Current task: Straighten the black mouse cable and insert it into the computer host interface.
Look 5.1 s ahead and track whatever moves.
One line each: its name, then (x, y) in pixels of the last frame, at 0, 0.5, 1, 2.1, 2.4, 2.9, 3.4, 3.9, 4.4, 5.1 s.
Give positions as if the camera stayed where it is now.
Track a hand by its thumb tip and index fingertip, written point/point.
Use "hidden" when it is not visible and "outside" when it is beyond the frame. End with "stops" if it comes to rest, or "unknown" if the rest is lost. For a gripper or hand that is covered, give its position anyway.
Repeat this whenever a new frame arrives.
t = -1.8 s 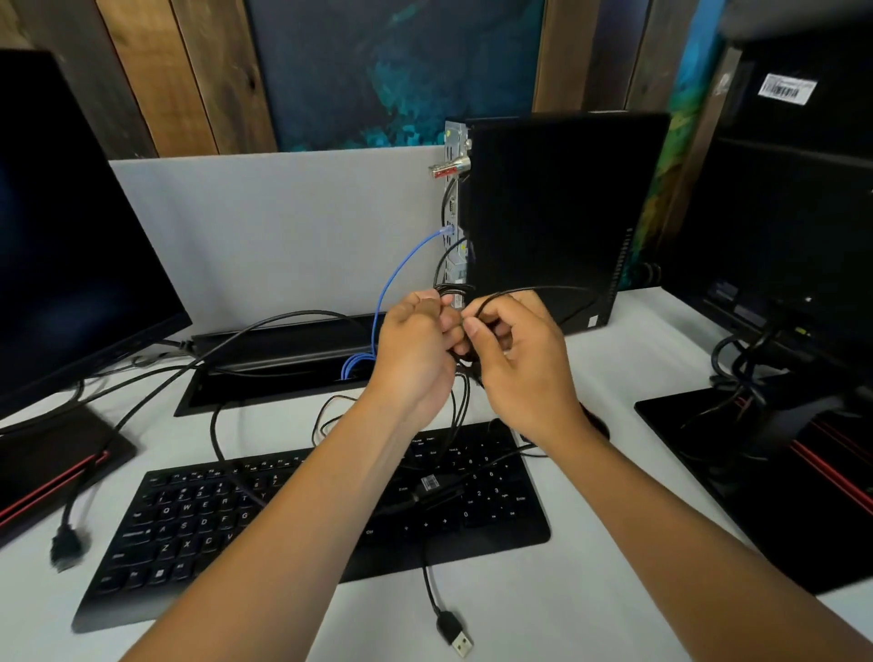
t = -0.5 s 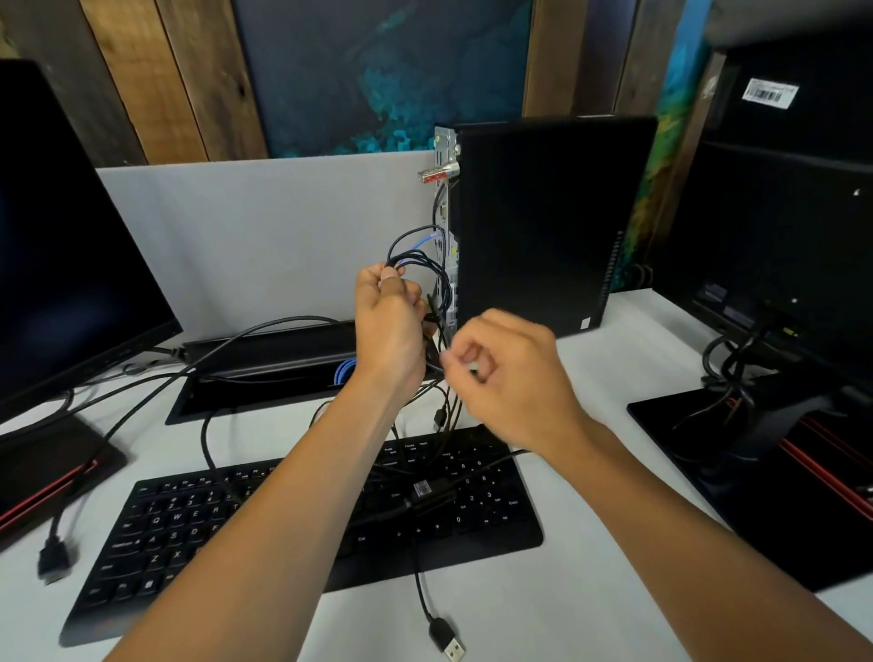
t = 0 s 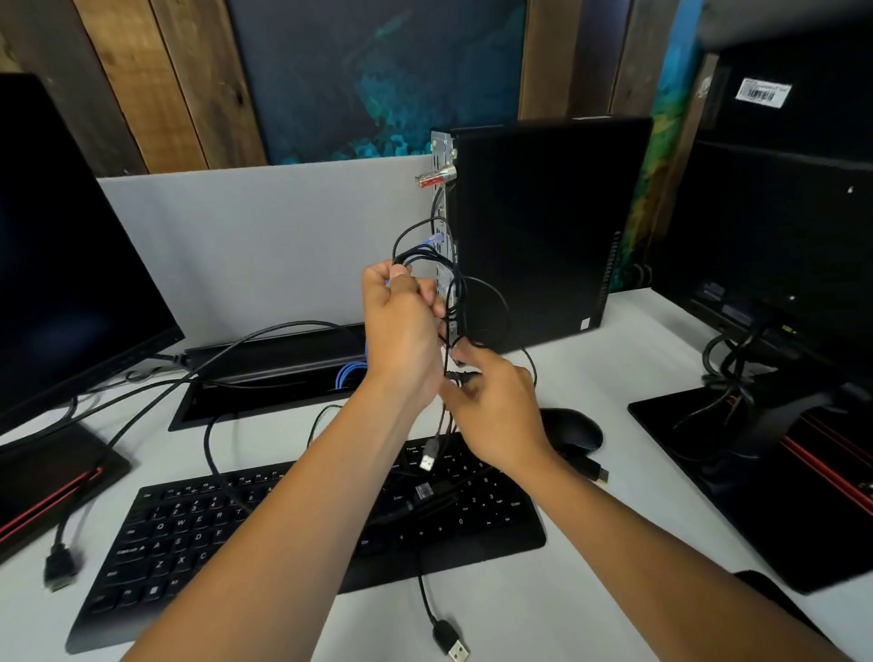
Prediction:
black mouse cable: (439, 268) (412, 226) (428, 244) (433, 276) (426, 279) (457, 263) (442, 284) (464, 297) (462, 316) (469, 306)
left hand: (399, 278)/(413, 274) (372, 208)/(384, 213) (395, 213)/(402, 209) (383, 231)/(393, 239) (365, 217)/(383, 239) (399, 205)/(424, 230) (403, 241)/(440, 242) (458, 283)/(478, 308) (455, 321)/(468, 321) (467, 312)/(476, 314)
right hand: (433, 376)/(448, 350) (425, 466)/(459, 482) (473, 427)/(471, 445) (566, 367)/(574, 374) (565, 373)/(576, 385) (452, 349)/(472, 335) (462, 378)/(465, 390) (469, 308)/(469, 317) (498, 297)/(495, 296) (491, 326)/(479, 320)

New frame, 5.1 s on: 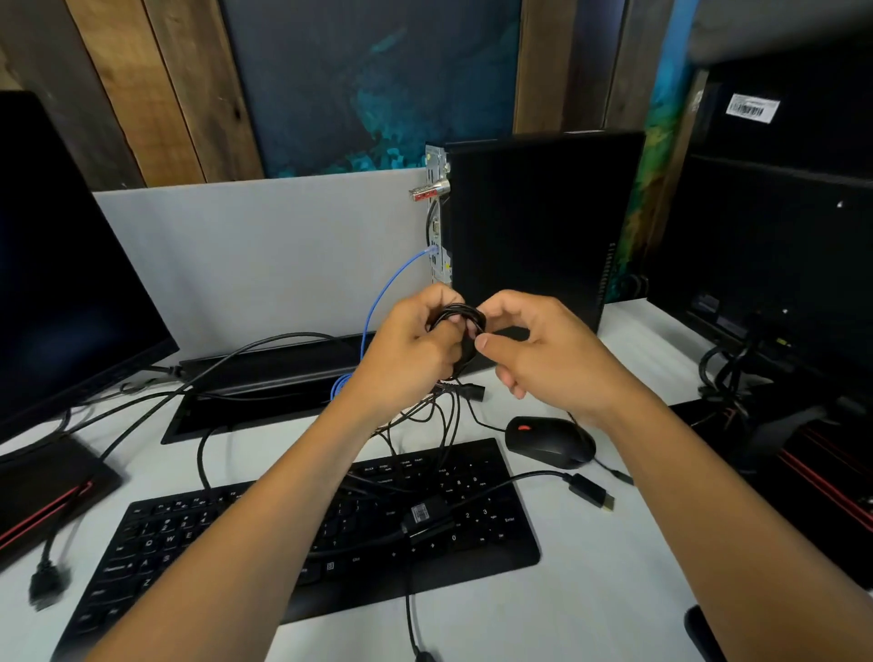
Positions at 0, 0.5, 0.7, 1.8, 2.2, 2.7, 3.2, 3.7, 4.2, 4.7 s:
black mouse cable: (461, 319) (449, 325) (454, 333) (458, 397) (420, 369) (401, 349) (371, 346) (399, 347) (422, 359) (377, 326)
left hand: (459, 325)/(468, 328) (425, 304)/(422, 274) (441, 298)/(428, 282) (376, 207)/(382, 184) (365, 106)/(368, 122) (378, 215)/(371, 186) (368, 218)/(362, 225) (390, 306)/(396, 309) (412, 248)/(421, 250) (412, 247)/(417, 247)
right hand: (483, 340)/(471, 334) (458, 338)/(471, 345) (467, 335)/(477, 345) (478, 384)/(476, 392) (425, 390)/(441, 385) (431, 359)/(443, 346) (450, 329)/(444, 343) (414, 356)/(412, 354) (450, 252)/(450, 257) (451, 142)/(457, 139)

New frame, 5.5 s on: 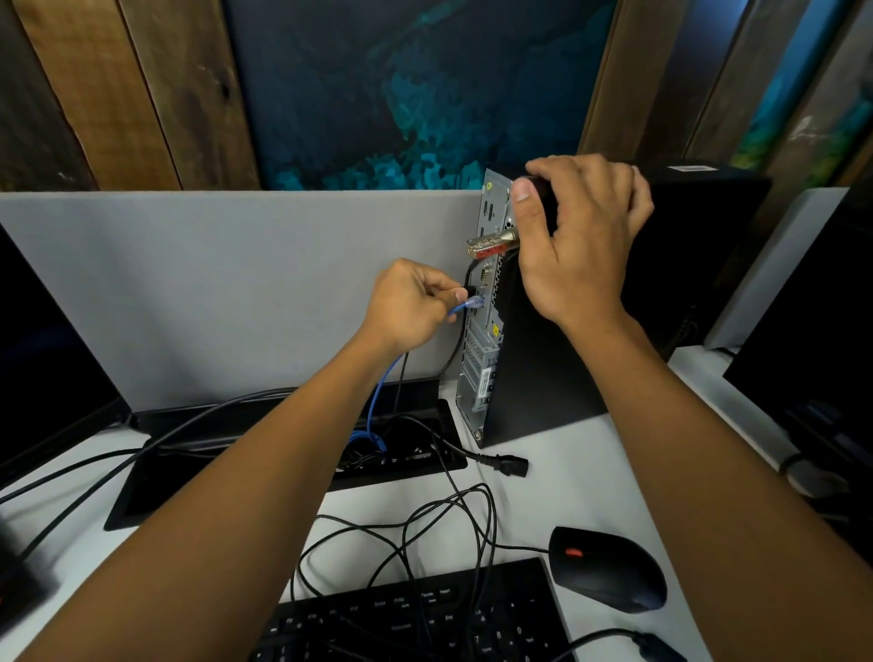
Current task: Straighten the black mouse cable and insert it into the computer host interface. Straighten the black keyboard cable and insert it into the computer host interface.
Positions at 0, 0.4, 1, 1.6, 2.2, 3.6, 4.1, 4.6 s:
black mouse cable: (398, 389) (352, 375) (378, 376) (389, 434) (397, 438) (397, 395) stops
black keyboard cable: (409, 527) (409, 527) (409, 527) (409, 527) (409, 527) (421, 547) (447, 551) (416, 530)
left hand: (462, 290)/(465, 296) (384, 334)/(396, 340) (360, 380)/(379, 370) (404, 464)/(402, 470) (401, 443)/(392, 472) (395, 516)/(374, 453) outside/(336, 657) (285, 565)/(294, 567)
right hand: (529, 178)/(537, 168) (528, 185)/(536, 166) (479, 314)/(501, 278) (494, 445)/(487, 444) (480, 460)/(476, 477) (453, 643)/(453, 530) (501, 515)/(492, 527) (594, 481)/(587, 486)

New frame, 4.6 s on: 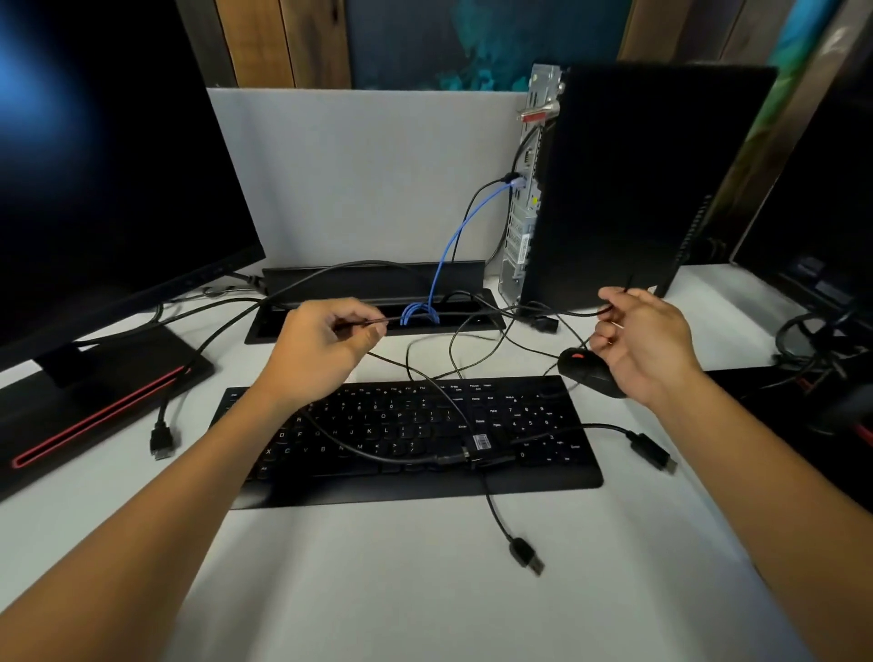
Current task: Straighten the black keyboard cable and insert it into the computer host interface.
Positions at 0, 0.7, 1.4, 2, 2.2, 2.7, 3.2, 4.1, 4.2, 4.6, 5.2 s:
black keyboard cable: (471, 317) (383, 290) (432, 294) (433, 286) (459, 285) (434, 216) (414, 346) (459, 371) (467, 258) (459, 267) (460, 281)
left hand: (383, 327)/(390, 326) (332, 239)/(358, 254) (346, 275)/(365, 275) (377, 250)/(384, 252) (467, 279)/(474, 281) (319, 216)/(260, 147) (351, 339)/(348, 348) (393, 295)/(382, 253) (353, 271)/(338, 236) (315, 235)/(321, 241) (409, 283)/(383, 328)
right hand: (605, 297)/(599, 298) (445, 422)/(468, 418) (523, 295)/(517, 288) (511, 332)/(516, 277) (475, 325)/(471, 274) (661, 267)/(693, 302) (570, 321)/(588, 264) (554, 277)/(588, 302) (596, 250)/(634, 276) (633, 263)/(648, 273) (516, 272)/(509, 282)

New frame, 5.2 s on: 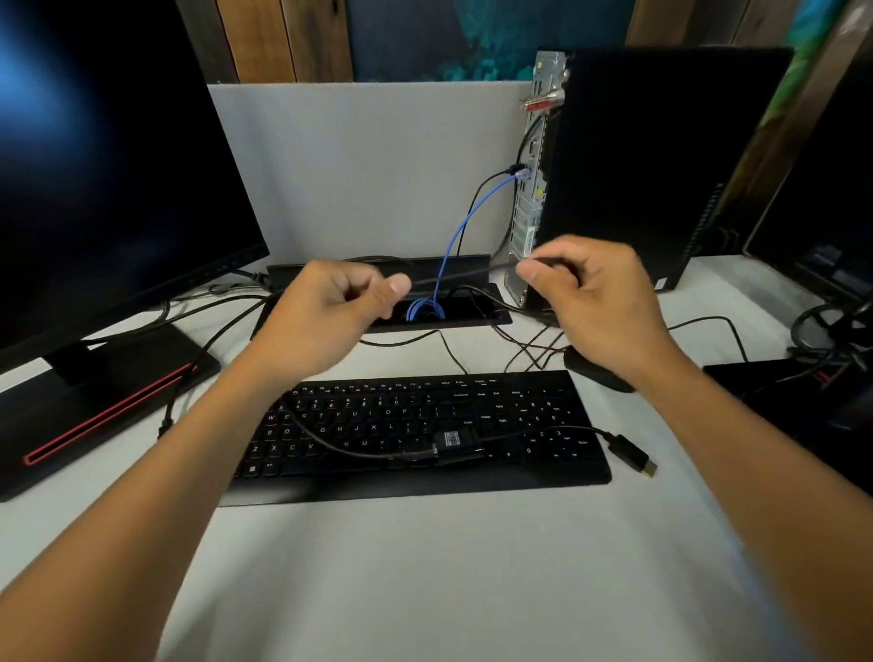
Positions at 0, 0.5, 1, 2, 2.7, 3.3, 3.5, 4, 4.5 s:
black keyboard cable: (464, 274) (480, 236) (531, 241) (485, 297) (438, 297) (463, 307) (443, 273) (463, 299) (412, 302)
left hand: (411, 277)/(385, 323) (378, 327)/(403, 331) (474, 274)/(467, 320) (462, 275)/(472, 337) (429, 276)/(440, 236) (439, 308)/(464, 316) (413, 266)/(447, 238) (439, 308)/(481, 320) (405, 265)/(429, 244)
right hand: (520, 264)/(513, 275) (571, 268)/(555, 260) (601, 212)/(591, 222) (475, 296)/(514, 295) (462, 357)/(447, 342) (543, 263)/(554, 279) (504, 308)/(500, 327) (478, 291)/(482, 303) (464, 366)/(457, 355)

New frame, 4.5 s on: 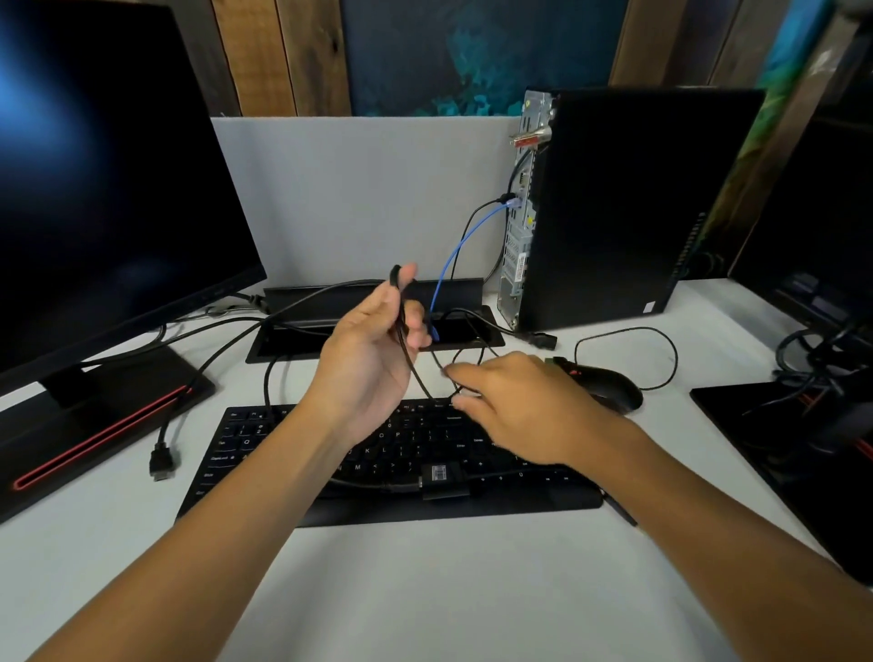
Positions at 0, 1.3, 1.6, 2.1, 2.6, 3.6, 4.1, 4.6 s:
black keyboard cable: (405, 328) (471, 335) (442, 309) (403, 342) (463, 390) (449, 343) (465, 347) (454, 314)
left hand: (398, 293)/(423, 272) (451, 323)/(491, 358) (400, 286)/(443, 290) (383, 305)/(391, 341) (465, 333)/(461, 350) (446, 289)/(431, 266) (463, 322)/(444, 295) (413, 284)/(428, 311)
right hand: (456, 391)/(449, 380) (493, 299)/(485, 307) (483, 333)/(462, 323) (599, 251)/(580, 256) (452, 379)/(447, 370) (466, 329)/(504, 264) (474, 328)/(465, 334) (474, 333)/(484, 312)

